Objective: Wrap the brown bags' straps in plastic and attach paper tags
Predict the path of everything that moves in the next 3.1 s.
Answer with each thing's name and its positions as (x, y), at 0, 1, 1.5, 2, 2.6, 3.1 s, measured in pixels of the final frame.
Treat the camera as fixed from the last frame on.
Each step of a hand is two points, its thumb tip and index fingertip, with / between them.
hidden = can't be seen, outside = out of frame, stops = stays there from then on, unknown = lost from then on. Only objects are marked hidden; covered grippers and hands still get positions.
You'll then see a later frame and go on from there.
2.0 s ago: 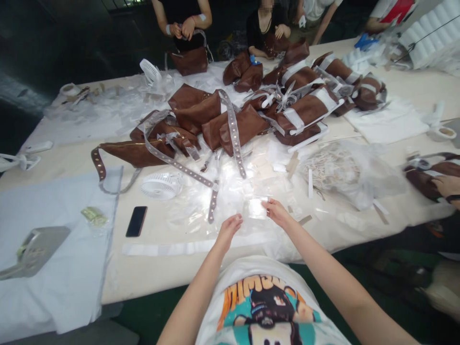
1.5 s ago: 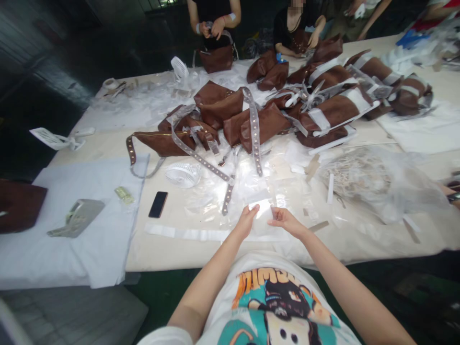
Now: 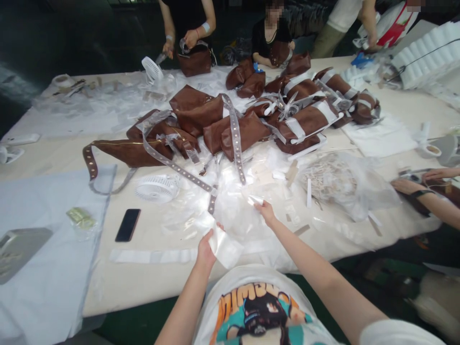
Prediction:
stack of clear plastic sleeves: (225, 247) (233, 225) (226, 224) (217, 223) (252, 262) (246, 246)
right hand: (253, 203)/(254, 204) (240, 243)/(239, 221) unknown

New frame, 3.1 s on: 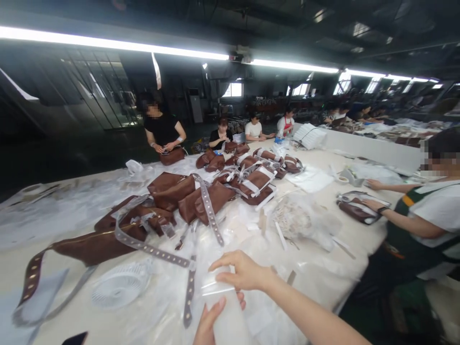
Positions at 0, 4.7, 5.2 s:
stack of clear plastic sleeves: (223, 302) (251, 276) (251, 276)
right hand: (216, 280)/(209, 273) (308, 221)/(305, 221) (267, 181)/(267, 185)

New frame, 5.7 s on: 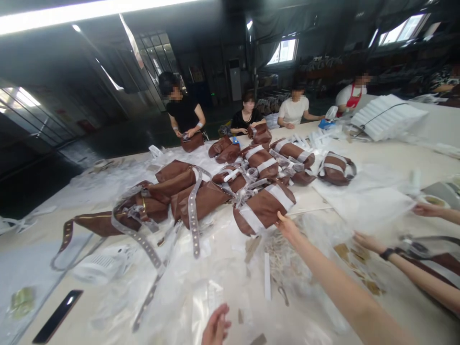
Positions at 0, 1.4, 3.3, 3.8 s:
brown bag with white bands: (264, 208) outside hidden (246, 319)
left hand: (225, 304)/(223, 300) outside/(231, 344) unknown
right hand: (276, 210)/(278, 211) (300, 303)/(296, 300) (405, 267)/(404, 277) (454, 284)/(434, 274)

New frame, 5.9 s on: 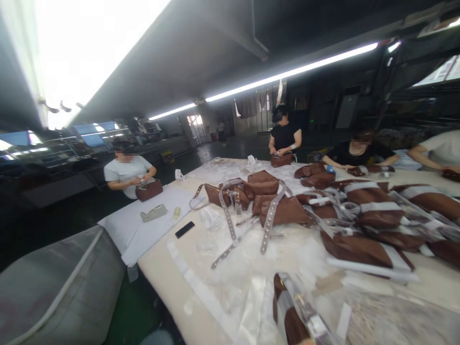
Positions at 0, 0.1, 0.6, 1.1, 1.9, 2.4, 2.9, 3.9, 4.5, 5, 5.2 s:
brown bag with white bands: (296, 314) (313, 339) (313, 339) (321, 332) (322, 331) (323, 333) (322, 336) (322, 322) outside outside outside
left hand: (309, 320)/(324, 323) outside outside outside/(326, 292) outside/(373, 312) outside/(375, 317) outside outside/(383, 344) (321, 278)/(313, 278) (326, 242)/(321, 246) (333, 235)/(328, 240)

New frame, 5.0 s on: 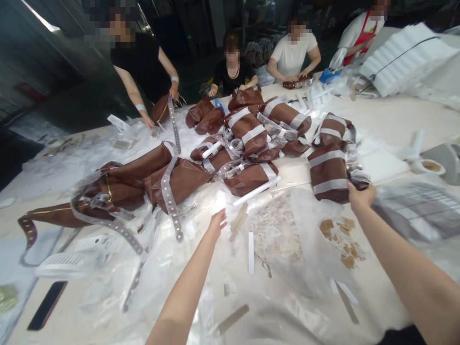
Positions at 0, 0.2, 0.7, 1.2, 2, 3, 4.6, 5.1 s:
brown bag with white bands: (335, 193) (338, 189) (346, 179) stops
brown bag with white bands: (252, 178) (252, 178) (253, 178) (252, 214) (245, 248) (232, 278) (299, 325) (307, 306)
left hand: (225, 208)/(224, 211) (230, 192)/(230, 197) (236, 182)/(237, 185) (253, 230)/(250, 238) (203, 320)/(207, 280) (212, 316)/(211, 290) outside outside

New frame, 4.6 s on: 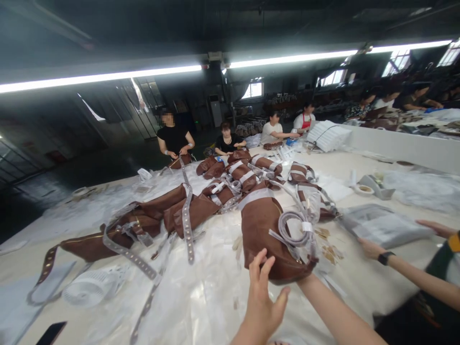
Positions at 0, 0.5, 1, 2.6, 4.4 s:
brown bag with white bands: (275, 237) (278, 229) (244, 231) (239, 265) (250, 260)
left hand: (278, 284)/(272, 258) (290, 288)/(265, 246) (233, 253)/(226, 241) (226, 290)/(220, 272) (251, 270)/(253, 269)

